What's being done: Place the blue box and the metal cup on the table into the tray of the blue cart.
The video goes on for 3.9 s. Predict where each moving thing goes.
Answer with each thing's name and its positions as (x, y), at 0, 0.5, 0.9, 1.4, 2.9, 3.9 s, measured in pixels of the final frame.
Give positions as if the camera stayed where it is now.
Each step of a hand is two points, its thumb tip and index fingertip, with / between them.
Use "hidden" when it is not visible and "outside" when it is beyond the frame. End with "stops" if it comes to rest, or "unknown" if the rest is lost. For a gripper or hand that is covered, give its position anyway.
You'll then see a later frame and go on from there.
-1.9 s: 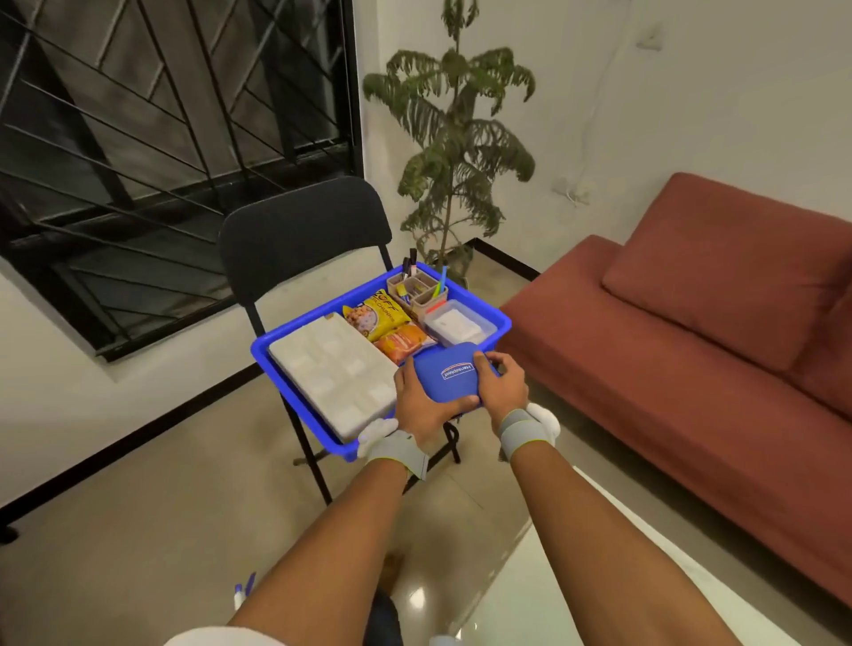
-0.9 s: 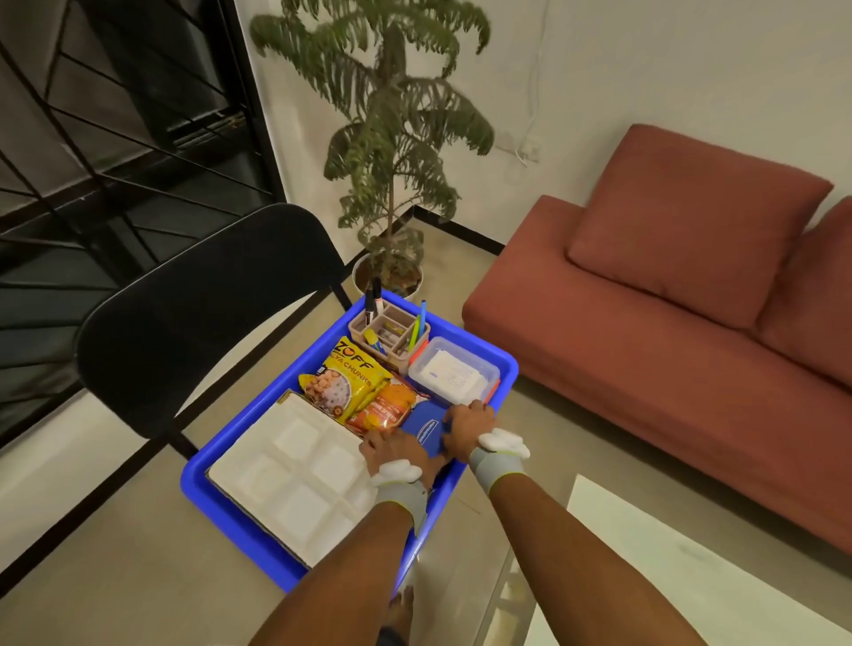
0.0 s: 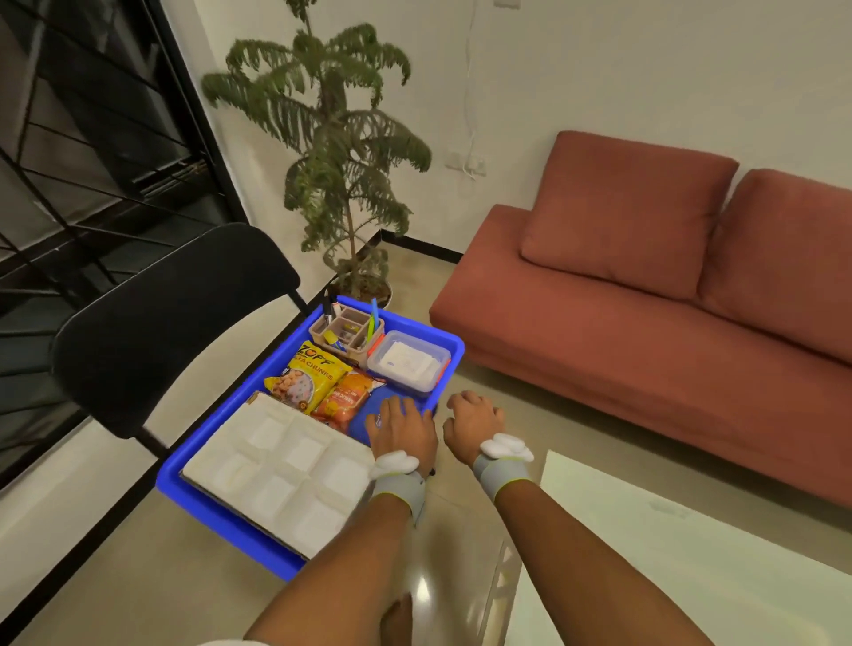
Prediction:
left hand: (429, 415)/(412, 410) (846, 626)/(802, 563) outside outside outside outside
right hand: (454, 418)/(455, 405) outside outside outside outside outside

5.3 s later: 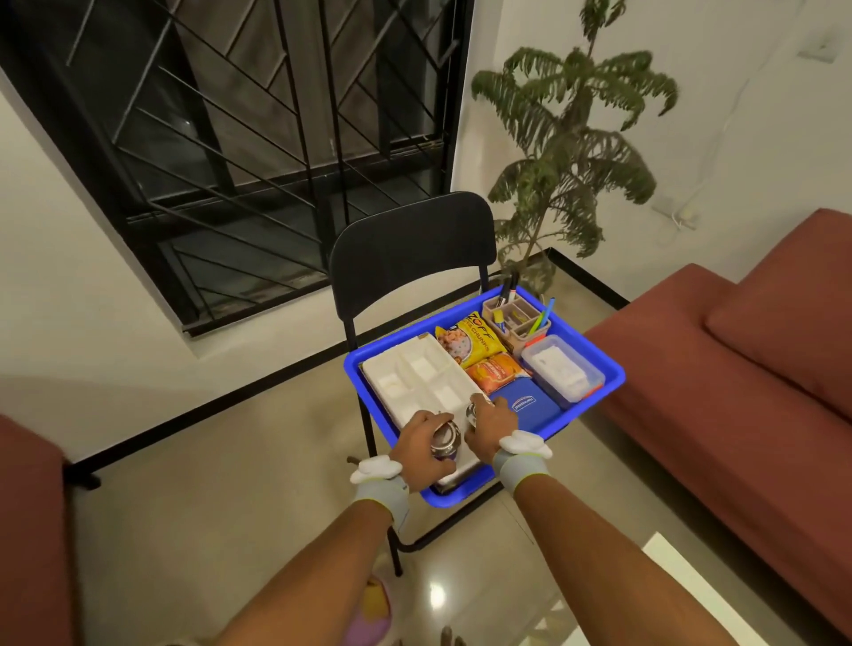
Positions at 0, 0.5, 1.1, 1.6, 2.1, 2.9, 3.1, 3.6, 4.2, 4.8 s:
clear spray bottle: (307, 586) (307, 586) (307, 586) (307, 586) (307, 586) (318, 610) (319, 603) (326, 600) (323, 607) (344, 634)
yellow sponge cloth: (374, 601) (374, 601) (374, 601) (374, 601) (374, 601) (362, 598) (360, 587) (356, 598) (358, 553) (356, 541)
left hand: (452, 465)/(445, 419) (454, 467)/(453, 426) (443, 458)/(441, 448) (350, 510)/(334, 488) (284, 636)/(273, 610) (318, 629)/(294, 598) (322, 614)/(299, 594) (327, 604)/(307, 581) (324, 603)/(324, 577) (346, 607)/(347, 597)
right hand: (470, 429)/(475, 399) (469, 432)/(476, 401) (480, 432)/(480, 428) (382, 484)/(386, 468) (342, 611)/(350, 605) (357, 605)/(361, 598) (357, 596)/(363, 587) (350, 606)/(360, 591) (365, 561)/(359, 553) (362, 544)/(358, 539)

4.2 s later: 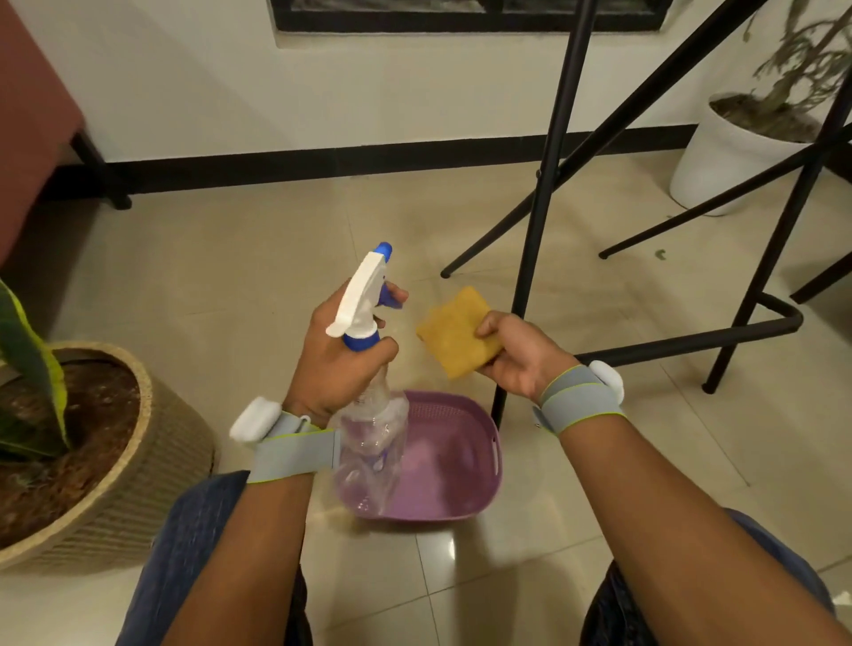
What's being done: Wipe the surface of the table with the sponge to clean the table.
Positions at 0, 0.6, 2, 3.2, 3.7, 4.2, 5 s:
clear spray bottle: (369, 413) (393, 467) (376, 437) hidden (350, 441) stops
yellow sponge cloth: (459, 332) (466, 301) (470, 302) (519, 308) hidden hidden outside
left hand: (387, 348)/(401, 292) (429, 381)/(437, 363) (396, 396)/(382, 345) (334, 321)/(275, 242) unknown
right hand: (476, 337)/(467, 322) (483, 298)/(477, 284) (473, 287)/(486, 286) (528, 268)/(521, 273) unknown

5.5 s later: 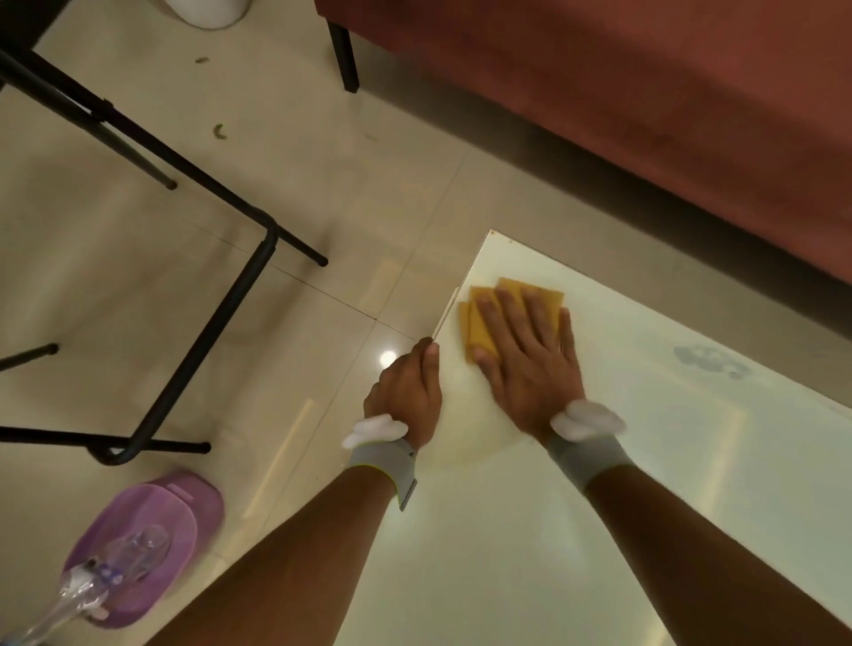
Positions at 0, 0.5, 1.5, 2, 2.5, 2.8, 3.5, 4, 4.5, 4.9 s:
yellow sponge cloth: (510, 317) (499, 304) (495, 385) (496, 392) (533, 432) (458, 352) (568, 444) (527, 476) (481, 475) (434, 569)
left hand: (431, 347)/(436, 341) (429, 347)/(432, 339) (426, 347)/(426, 375) (408, 355)/(422, 362) (362, 431)/(389, 423) (361, 432)/(385, 431) (361, 428)/(384, 432) (349, 458)/(375, 453) (339, 489)/(368, 479) (326, 501)/(366, 497)
right hand: (486, 344)/(503, 292) (492, 350)/(511, 305) (486, 399)/(486, 352) (481, 394)/(499, 347) (499, 444)/(493, 396) (417, 379)/(431, 331) (534, 449)/(553, 401) (488, 457)/(512, 409) (448, 490)/(462, 433) (402, 587)/(409, 523)

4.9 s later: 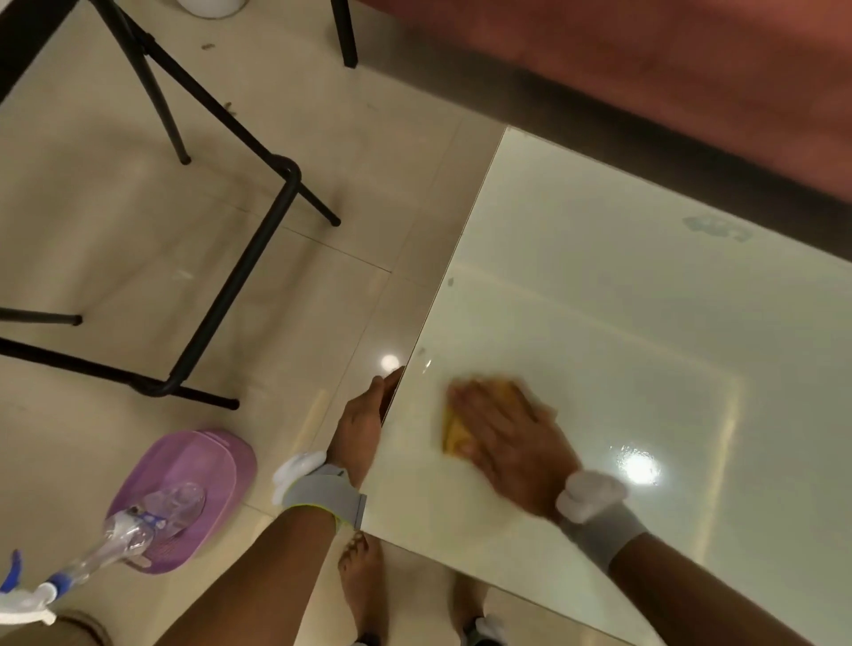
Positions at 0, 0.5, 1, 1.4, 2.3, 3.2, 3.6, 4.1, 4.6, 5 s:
yellow sponge cloth: (490, 417) (475, 432) (475, 448) (437, 513) (538, 569) (554, 451) (540, 424) (556, 379) (577, 288) (550, 291)
left hand: (382, 372)/(417, 370) (369, 378)/(411, 377) (363, 386)/(403, 384) (370, 369)/(405, 379) (421, 371)/(411, 337) (470, 384)/(458, 345) (494, 286)/(490, 253) stops
right hand: (462, 434)/(461, 384) (455, 423)/(454, 372) (446, 464)/(446, 414) (413, 537)/(406, 484) (541, 443)/(535, 403) (528, 481)/(542, 425) (516, 453)/(524, 401) (541, 396)/(556, 349) (566, 345)/(569, 305) (536, 301)/(552, 260)

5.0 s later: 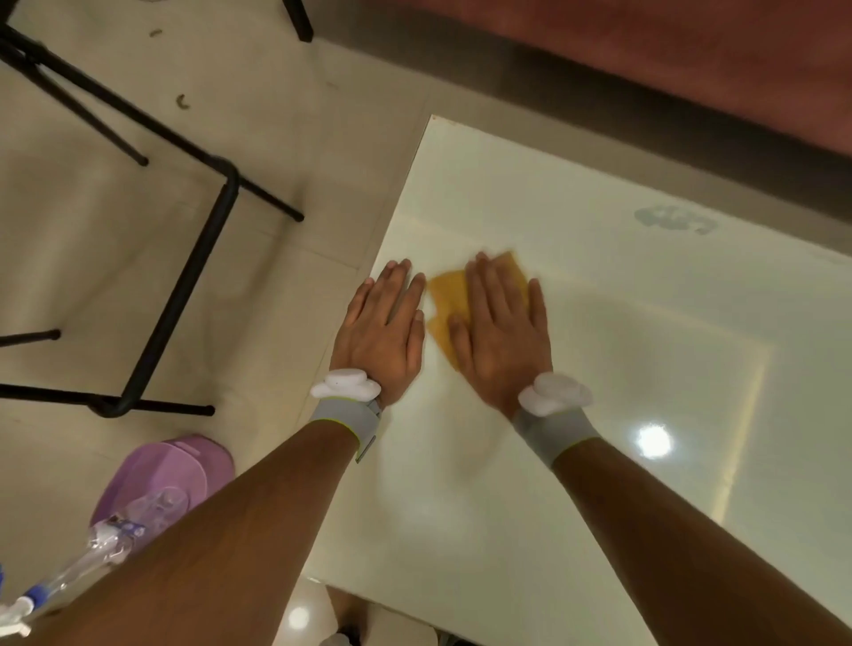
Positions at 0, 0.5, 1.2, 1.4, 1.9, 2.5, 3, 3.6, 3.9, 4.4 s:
yellow sponge cloth: (477, 302) (478, 251) (609, 198) (538, 213) (606, 232) (614, 332) (617, 380) (707, 354) (560, 408) (554, 431)
left hand: (412, 309)/(411, 271) (412, 308)/(413, 269) (414, 305)/(413, 268) (413, 306)/(412, 268) (531, 270)/(520, 227) (519, 270)/(523, 229) (521, 268)/(524, 228) (498, 329)/(501, 289) (491, 338)/(499, 297) (492, 338)/(500, 297)
right hand: (460, 315)/(481, 267) (455, 286)/(464, 240) (579, 186)/(622, 163) (508, 216)/(530, 176) (573, 267)/(592, 220) (613, 324)/(625, 276) (596, 400)/(611, 339) (676, 348)/(727, 323) (538, 422)/(565, 377) (515, 440)/(539, 396)

